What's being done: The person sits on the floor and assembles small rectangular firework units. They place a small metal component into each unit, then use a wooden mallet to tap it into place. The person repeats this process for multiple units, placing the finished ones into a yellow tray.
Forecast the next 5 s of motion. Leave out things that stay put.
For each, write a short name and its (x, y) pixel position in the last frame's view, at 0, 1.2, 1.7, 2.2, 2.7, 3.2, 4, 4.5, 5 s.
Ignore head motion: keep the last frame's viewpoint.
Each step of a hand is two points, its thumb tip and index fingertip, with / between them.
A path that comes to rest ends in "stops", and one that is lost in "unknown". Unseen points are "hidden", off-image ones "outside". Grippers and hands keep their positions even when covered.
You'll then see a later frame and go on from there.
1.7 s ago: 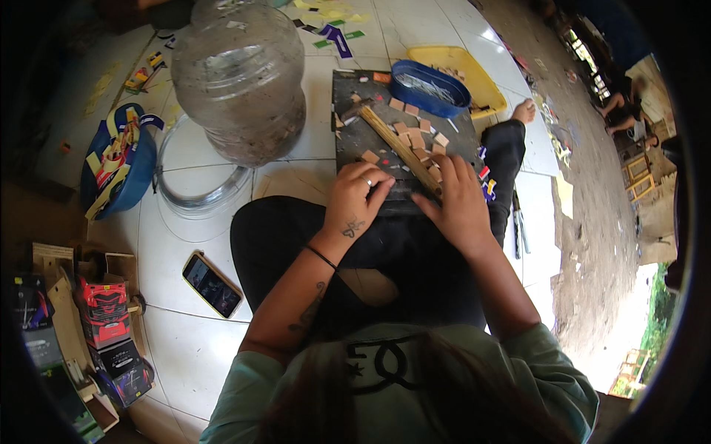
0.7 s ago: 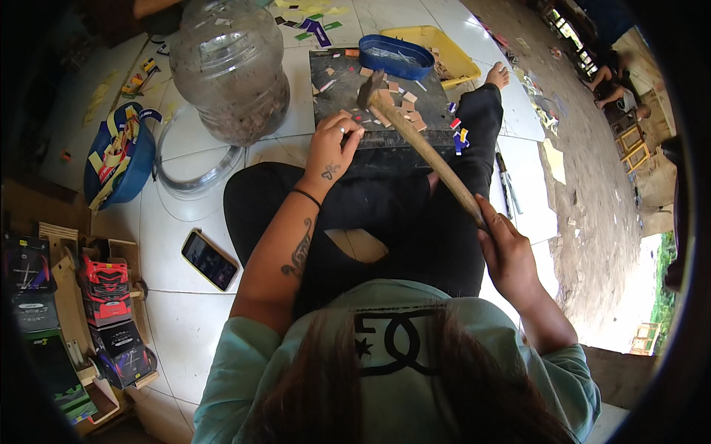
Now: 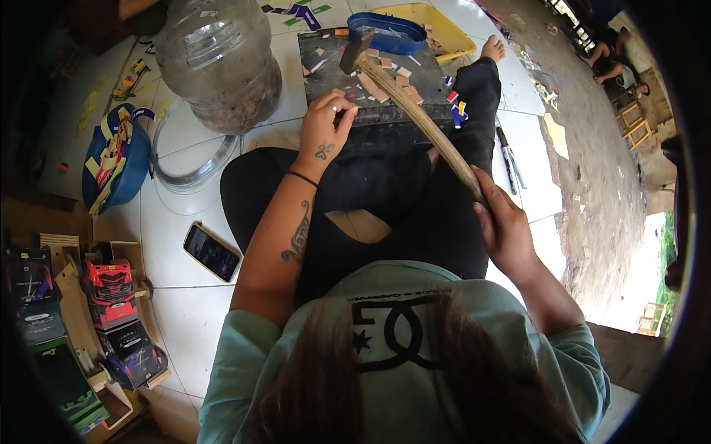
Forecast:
wooden-handled hammer: (422, 121) (420, 141) (429, 149) (453, 113) (423, 125) (425, 120) (423, 129) (465, 101) (442, 117)
left hand: (355, 112)/(349, 110) (348, 119)/(350, 109) (340, 120)/(349, 109) (347, 112)/(349, 109) (361, 101)/(355, 104) (361, 103)/(356, 101) (361, 104)/(357, 104) (363, 108)/(357, 106) (347, 105)/(347, 94)
right hand: (475, 206)/(472, 167) (468, 204)/(462, 170) (472, 207)/(467, 173) (489, 186)/(486, 152) (474, 196)/(470, 158) (482, 200)/(476, 157) (479, 201)/(471, 160) (489, 176)/(493, 137) (444, 172)/(451, 128)

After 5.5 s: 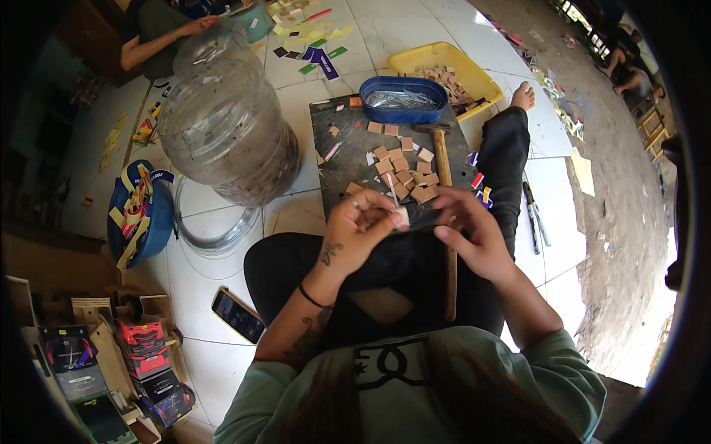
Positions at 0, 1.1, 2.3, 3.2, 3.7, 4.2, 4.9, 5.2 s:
wooden-handled hammer: (448, 211) (448, 211) (448, 211) (448, 211) (442, 205) (430, 227) stops
small tan square tile: hidden (370, 168) (375, 208) (376, 201) stops
left hand: (394, 218)/(393, 205) (374, 173)/(366, 166) (374, 214)/(369, 209) (377, 204)/(373, 202) stops
right hand: (433, 235)/(437, 192) (411, 102)/(412, 100) (381, 199)/(383, 197) (448, 231)/(459, 193) (489, 277)/(486, 239) (494, 292)/(486, 253) stops

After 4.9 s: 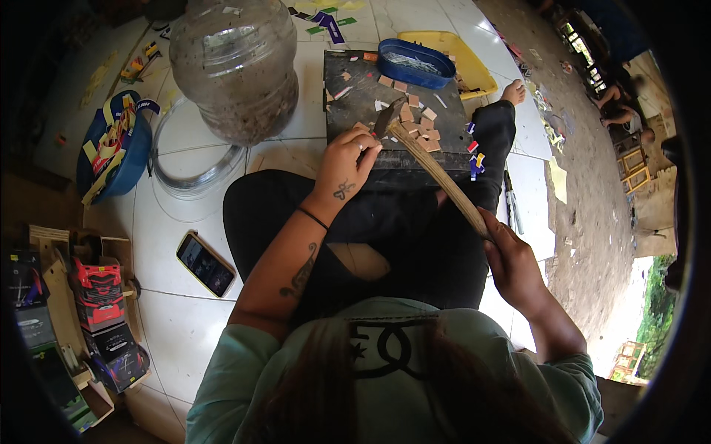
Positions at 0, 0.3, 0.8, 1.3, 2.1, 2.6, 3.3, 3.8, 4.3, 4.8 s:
wooden-handled hammer: (438, 173) (440, 171) (448, 163) (481, 154) (460, 174) stops
small tan square tile: hidden hidden hidden hidden (385, 118) (377, 119) (374, 149) stops
thin metal pin: hidden hidden hidden hidden hidden hidden hidden hidden (405, 99) (383, 138)
left hand: (378, 148)/(374, 147) (377, 148)/(372, 148) (378, 147)/(373, 147) (376, 144)/(371, 144) (387, 123)/(379, 106) (378, 123)/(378, 111) (374, 155)/(375, 146) stops
right hand: (491, 243)/(487, 204) (489, 241)/(485, 204) (491, 238)/(490, 199) (483, 210)/(492, 172) (481, 59)/(474, 65) (413, 75)/(414, 69) (431, 64)/(430, 58) (419, 64)/(418, 61) (405, 119)/(399, 115) (389, 142)/(391, 137)

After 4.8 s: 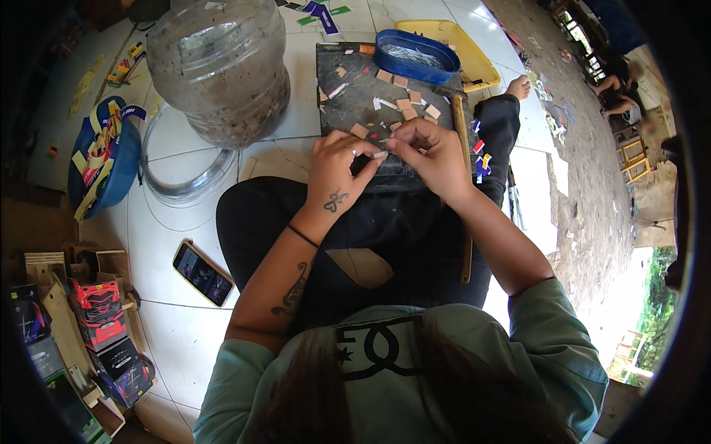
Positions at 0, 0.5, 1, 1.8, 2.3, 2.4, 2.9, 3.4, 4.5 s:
wooden-handled hammer: (465, 175) (465, 175) (465, 175) (457, 191) (455, 196) (471, 183) (470, 183) (476, 168) (441, 192)
small tan square tile: (380, 154) (380, 155) (388, 148) (383, 146) (383, 147) (384, 146) (383, 146) hidden (350, 161)
thin metal pin: (383, 141) (382, 147) hidden hidden hidden hidden hidden hidden (360, 158)
left hand: (377, 162)/(374, 153) (378, 162)/(374, 156) (390, 153)/(383, 151) (385, 152)/(380, 149) (385, 152)/(380, 151) (385, 151)/(380, 150) (383, 152)/(379, 150) (372, 150)/(365, 139) (355, 162)/(352, 159)
right hand: (391, 145)/(392, 140) (389, 149)/(390, 147) (445, 170)/(465, 135) (500, 266)/(500, 227) (498, 266)/(498, 228) (500, 264)/(503, 225) (495, 262)/(496, 226) (497, 241)/(497, 208) (469, 256)/(470, 220)

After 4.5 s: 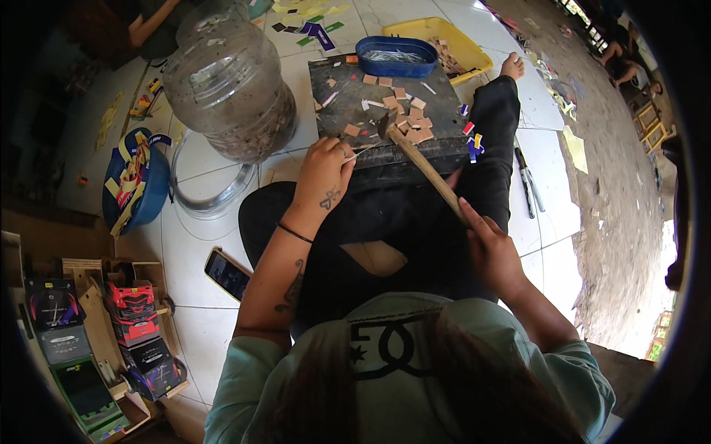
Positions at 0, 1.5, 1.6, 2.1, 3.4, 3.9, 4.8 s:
wooden-handled hammer: (430, 173) (428, 161) (431, 158) (432, 156) (458, 164) stops
small tan square tile: hidden (370, 80) (370, 80) (370, 80) (370, 80) (371, 104) (373, 156)
left hand: (353, 159)/(349, 157) (367, 142)/(364, 143) (367, 142)/(364, 143) (367, 143)/(364, 144) (382, 99)/(375, 88) (374, 93)/(367, 86) (375, 160)/(370, 156)
right hand: (471, 234)/(463, 196) (487, 231)/(473, 190) (488, 230)/(476, 188) (488, 230)/(476, 190) (461, 58)/(453, 63) (390, 67)/(392, 62) (425, 105)/(414, 102)

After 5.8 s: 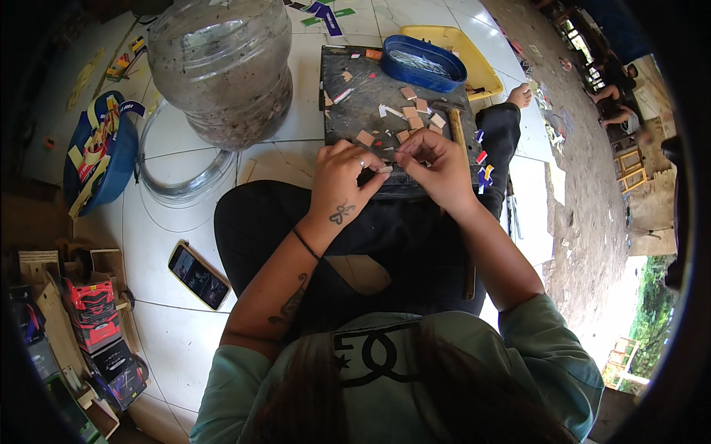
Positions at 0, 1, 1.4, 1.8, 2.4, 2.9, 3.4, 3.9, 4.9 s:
small tan square tile: (386, 169) (384, 171) (374, 215) (376, 191) (379, 156) (388, 162) (389, 161) (389, 160) (395, 169)
thin metal pin: (394, 159) (404, 165) (392, 149) (392, 148) (393, 147) (393, 145) (393, 149) (392, 149) (411, 150)
left hand: (385, 175)/(378, 170) (384, 165)/(380, 163) (380, 166)/(375, 158) (369, 215)/(371, 205) (378, 165)/(382, 152) (387, 169)/(385, 160) (388, 168)/(385, 160) (388, 167)/(384, 160) (393, 173)/(392, 167)
right hand: (398, 158)/(401, 153) (407, 173)/(412, 155) (407, 150)/(401, 146) (461, 158)/(447, 138) (413, 143)/(409, 136) (402, 149)/(401, 140) (404, 153)/(404, 145) (404, 153)/(403, 146) (416, 156)/(415, 141)

